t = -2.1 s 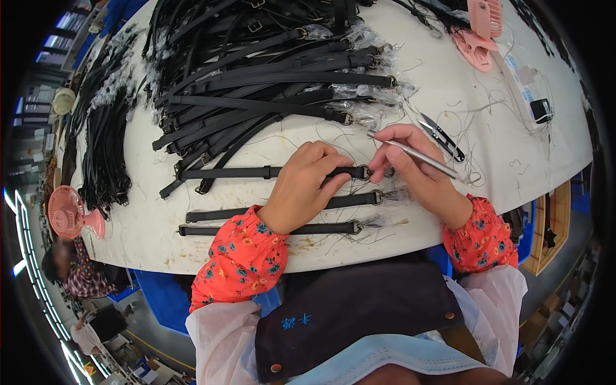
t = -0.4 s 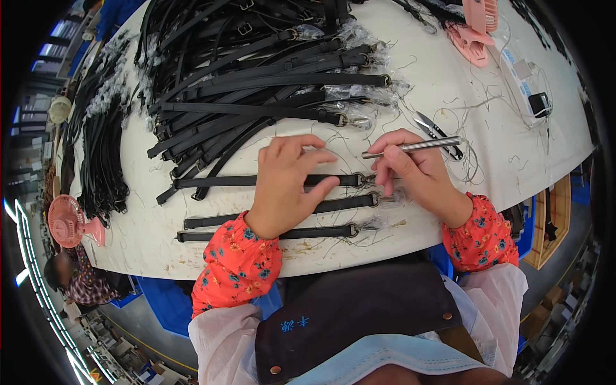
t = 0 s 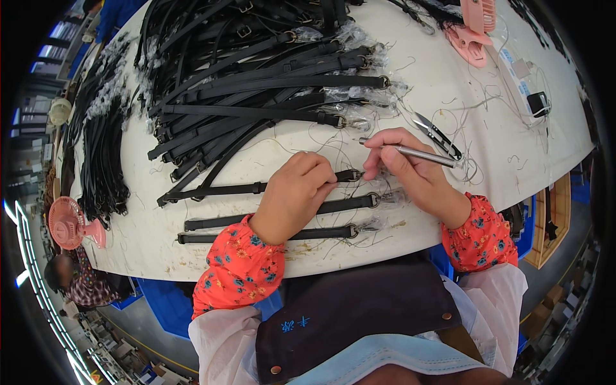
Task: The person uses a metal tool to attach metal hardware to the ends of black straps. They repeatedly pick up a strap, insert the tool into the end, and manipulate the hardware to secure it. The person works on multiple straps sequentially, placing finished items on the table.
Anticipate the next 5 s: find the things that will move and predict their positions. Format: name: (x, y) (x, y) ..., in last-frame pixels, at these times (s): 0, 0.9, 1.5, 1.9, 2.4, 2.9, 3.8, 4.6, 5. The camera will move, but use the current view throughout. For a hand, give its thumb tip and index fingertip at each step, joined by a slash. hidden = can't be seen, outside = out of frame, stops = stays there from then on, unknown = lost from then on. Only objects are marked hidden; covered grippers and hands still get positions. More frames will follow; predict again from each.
silver pen-shaped metal tool: (409, 151) (403, 151) (395, 156) (393, 156) (397, 154) (407, 148) (395, 154) (394, 155) (390, 166)
black strap with metal clasp: (262, 187) (266, 177) (265, 177) (266, 177) (266, 177) (266, 177) (267, 182) (267, 183) (257, 199)
black strap with metal clasp: (252, 112) (252, 112) (252, 112) (252, 112) (252, 112) (249, 124) stops
black strap with metal clasp: (283, 213) (283, 213) (283, 213) (283, 213) (283, 213) (283, 213) (283, 213) (283, 213) (277, 225)
left hand: (331, 186)/(330, 177) (333, 182)/(332, 178) (334, 179)/(335, 174) (333, 179)/(334, 173) (315, 154)/(314, 157) (247, 129)/(236, 117) (338, 173)/(336, 169) (334, 168)/(334, 166) (325, 179)/(329, 166)
right hand: (385, 152)/(368, 148) (382, 152)/(365, 164) (369, 161)/(358, 173) (368, 162)/(358, 174) (372, 158)/(359, 170) (386, 149)/(367, 162) (370, 159)/(366, 186) (369, 162)/(358, 172) (369, 167)/(359, 153)

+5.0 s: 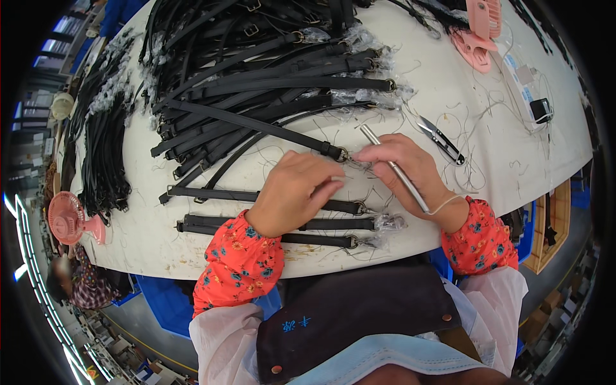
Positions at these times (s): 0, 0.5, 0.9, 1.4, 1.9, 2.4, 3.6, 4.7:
silver pen-shaped metal tool: (396, 168) (385, 168) (398, 162) (392, 171) (390, 166) (425, 139) hidden (405, 153)
black strap with metal clasp: (256, 124) (261, 144) (267, 156) (270, 171) stops
left hand: (330, 179)/(334, 167) (323, 166)/(323, 157) (211, 129)/(206, 138) (340, 190)/(343, 167) (339, 183)/(345, 165) (347, 168)/(351, 159) (340, 177)/(340, 173) (342, 167)/(342, 161)
right hand: (374, 169)/(365, 154) (372, 172)/(363, 159) (378, 158)/(372, 147) (371, 172)/(364, 161) (371, 166)/(364, 154) (406, 138)/(384, 126) unknown

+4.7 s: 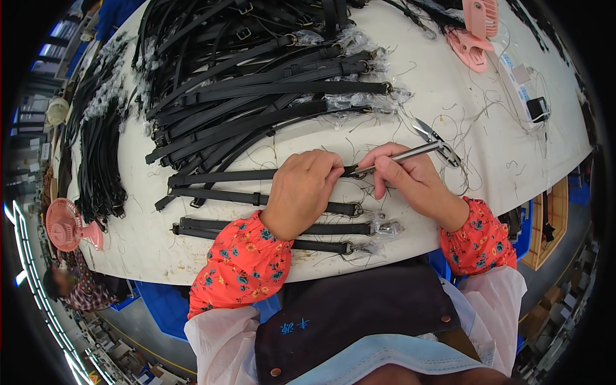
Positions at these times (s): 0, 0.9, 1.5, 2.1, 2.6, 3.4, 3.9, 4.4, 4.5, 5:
silver pen-shaped metal tool: (400, 156) (397, 157) (397, 157) (412, 150) (412, 146) (399, 155) (397, 157) (403, 153) (401, 155) (397, 157)
right hand: (378, 160)/(362, 169) (375, 161)/(361, 170) (377, 161)/(361, 170) (393, 151)/(371, 147) (394, 143)/(370, 146) (378, 159)/(362, 168) (377, 159)/(361, 169) (385, 154)/(366, 164) (384, 155)/(365, 165) (378, 159)/(360, 168)

